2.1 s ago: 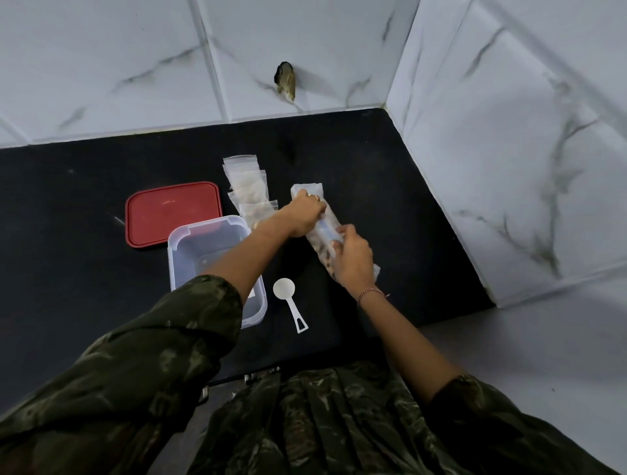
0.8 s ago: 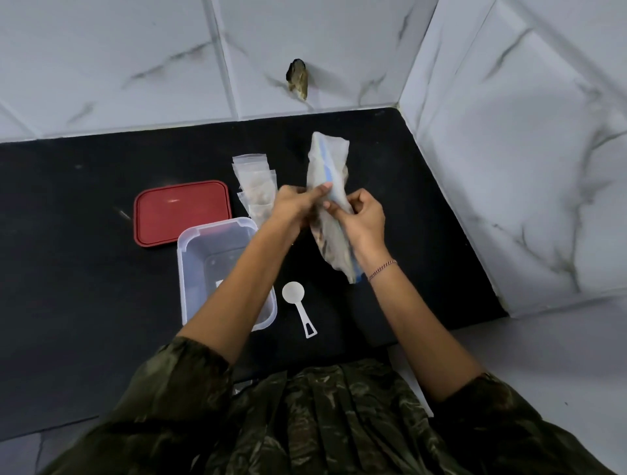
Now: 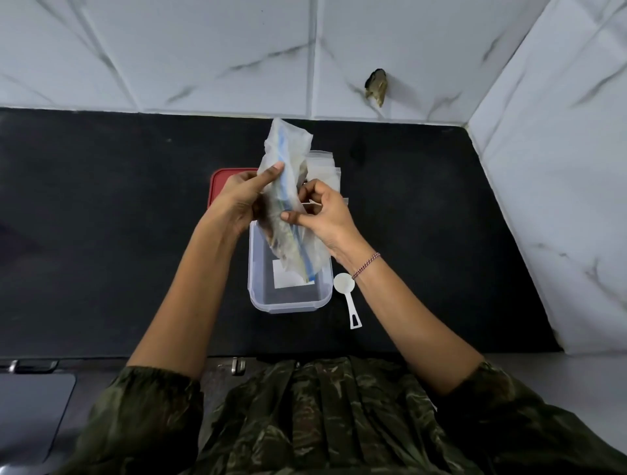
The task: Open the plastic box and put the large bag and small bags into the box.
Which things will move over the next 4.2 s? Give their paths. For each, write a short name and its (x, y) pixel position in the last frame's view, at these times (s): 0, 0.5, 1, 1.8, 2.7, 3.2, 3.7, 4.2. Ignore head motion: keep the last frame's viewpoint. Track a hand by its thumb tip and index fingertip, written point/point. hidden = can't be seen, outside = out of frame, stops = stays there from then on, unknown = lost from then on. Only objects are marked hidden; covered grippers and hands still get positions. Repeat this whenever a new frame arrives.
large zip bag with blue seal: (289, 201) (282, 230) (286, 259) (292, 270) (290, 264) (296, 271) (292, 276) (292, 276)
left hand: (284, 166)/(282, 178) (281, 206)/(268, 204) (289, 222)/(277, 236) (272, 239)/(267, 230) (290, 281)/(285, 229) (293, 261)/(285, 221) (301, 182)/(297, 182) (311, 203)/(309, 199)
right hand: (280, 217)/(297, 202) (271, 245)/(300, 186) (280, 254)/(288, 212) (284, 250)/(292, 225) (289, 275)/(286, 228) (292, 262)/(287, 219) (343, 200)/(356, 190) (340, 195)/(342, 194)

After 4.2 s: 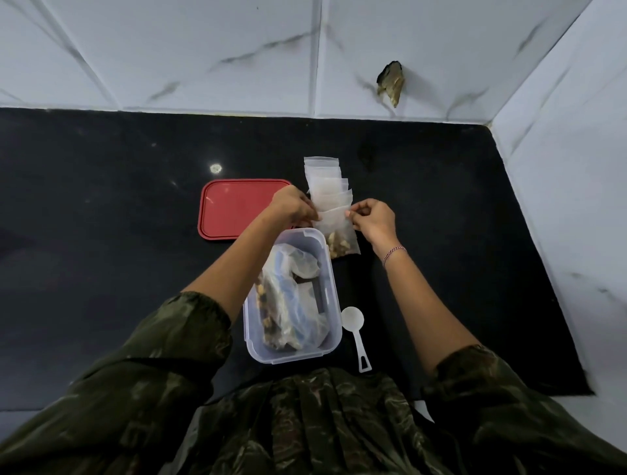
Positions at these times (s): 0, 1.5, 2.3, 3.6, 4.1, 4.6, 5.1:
small clear bag of nuts: (338, 232) (272, 273) (278, 278) (279, 262) (283, 271) stops
left hand: (314, 223)/(313, 218) (251, 242)/(246, 245) (258, 273)/(257, 277) (282, 299)/(282, 248) (278, 221)/(279, 199) (310, 196)/(304, 199) (312, 198)/(309, 190)
right hand: (347, 213)/(350, 211) (277, 240)/(295, 257) (291, 270)/(290, 242) (290, 276)/(284, 242) (307, 217)/(304, 191) (342, 198)/(355, 194) (338, 193)/(341, 191)

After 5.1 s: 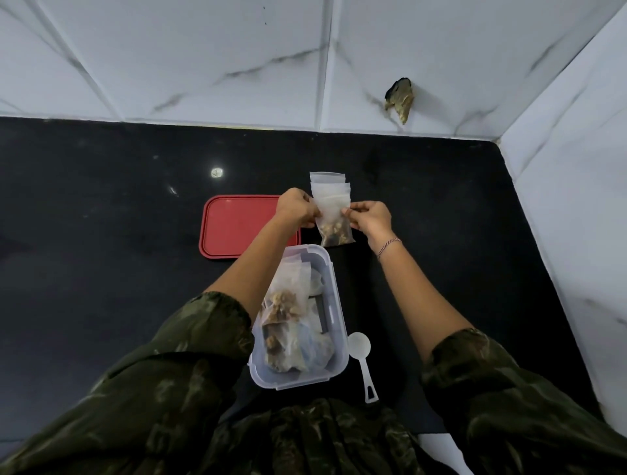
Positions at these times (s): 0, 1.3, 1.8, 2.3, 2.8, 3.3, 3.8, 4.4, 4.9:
small clear bag of nuts: (334, 220) (295, 247) (280, 290) (287, 293) (288, 293) (280, 285) (286, 281) (286, 285) (282, 321)
left hand: (318, 216)/(315, 208) (276, 229)/(281, 234) (255, 267)/(241, 278) (271, 292)/(266, 285) (278, 308)/(270, 268) (284, 324)/(273, 275) (289, 320)/(281, 274) (286, 317)/(279, 276) (281, 200)/(288, 190)
right hand: (344, 211)/(347, 209) (312, 234)/(310, 247) (305, 280)/(305, 263) (305, 270)/(303, 270) (306, 277)/(305, 264) (284, 320)/(278, 275) (289, 317)/(285, 276) (294, 311)/(280, 277) (323, 205)/(317, 193)

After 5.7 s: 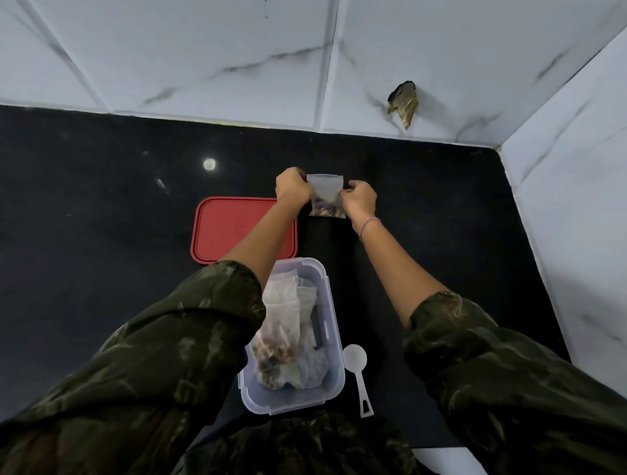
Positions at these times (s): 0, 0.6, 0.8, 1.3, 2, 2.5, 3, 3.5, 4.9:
small clear bag of nuts: (326, 196) (331, 184) (330, 178) (312, 214) (280, 309) (270, 312) (276, 305) (280, 300) (277, 313)
left hand: (306, 188)/(306, 180) (323, 159)/(322, 164) (322, 152)/(321, 159) (288, 184)/(290, 196) (253, 277)/(246, 290) (248, 278)/(232, 276) (288, 339)/(277, 284) (290, 338)/(281, 283) (190, 245)/(203, 238)
right hand: (344, 191)/(348, 184) (336, 168)/(335, 172) (331, 162)/(328, 167) (331, 188)/(313, 197) (297, 276)/(300, 296) (284, 305)/(288, 289) (275, 333)/(280, 281) (275, 339)/(280, 284) (298, 244)/(303, 231)

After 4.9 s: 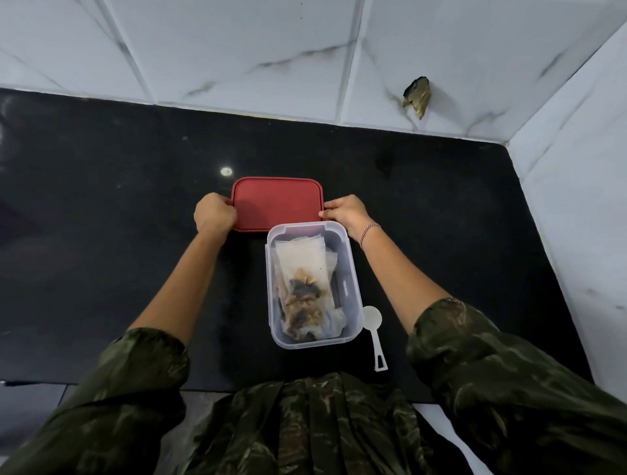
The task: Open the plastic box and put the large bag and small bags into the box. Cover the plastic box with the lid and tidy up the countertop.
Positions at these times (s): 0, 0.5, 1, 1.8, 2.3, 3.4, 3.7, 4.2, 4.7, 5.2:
red plastic lid: (277, 204) (297, 168) (305, 201) (314, 292) (314, 290) (312, 281) (313, 280) (305, 274) (308, 272) (315, 280)
left hand: (224, 213)/(234, 210) (243, 179)/(249, 180) (270, 185)/(260, 184) (272, 258)/(258, 244) (272, 259)/(256, 246) (266, 259)/(257, 240) (270, 229)/(262, 229) (272, 206)/(273, 227) (272, 199)/(266, 220) (274, 263)/(269, 280)
right hand: (320, 217)/(324, 208) (345, 175)/(352, 166) (338, 231)/(333, 217) (352, 316)/(362, 288) (354, 304)/(359, 280) (354, 291)/(357, 275) (345, 230)/(349, 224) (330, 203)/(329, 232) (328, 189)/(331, 220) (341, 268)/(358, 279)

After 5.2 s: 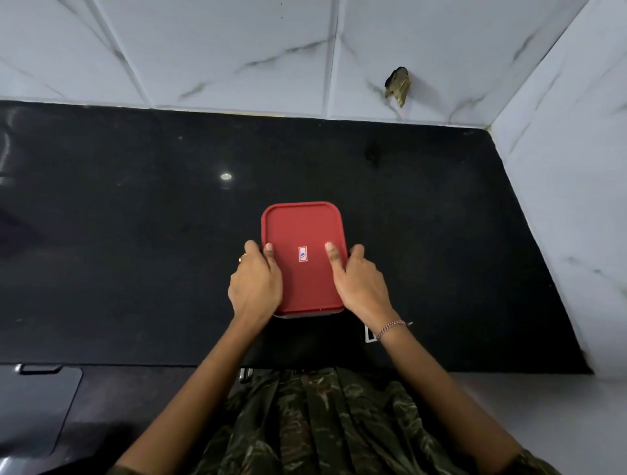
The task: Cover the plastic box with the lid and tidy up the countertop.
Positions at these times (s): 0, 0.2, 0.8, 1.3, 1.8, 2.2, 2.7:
clear plastic box: (305, 268) (307, 271) (310, 257) (317, 233) stops
red plastic lid: (304, 257) (306, 260) (310, 242) (317, 215) stops
white measuring spoon: (369, 331) (369, 331) (369, 331) (369, 331) (369, 331) (387, 291) (378, 242)
left hand: (264, 242)/(261, 258) (266, 244)/(262, 257) (273, 224)/(271, 235) (282, 197)/(276, 209) (336, 319)/(346, 316) (364, 316)/(378, 303) (369, 284)/(365, 270)
right hand: (327, 243)/(346, 256) (337, 242)/(340, 267) (349, 226)/(344, 260) (355, 198)/(346, 230) (371, 318)/(373, 320) (378, 307)/(377, 306) (372, 258)/(370, 257)

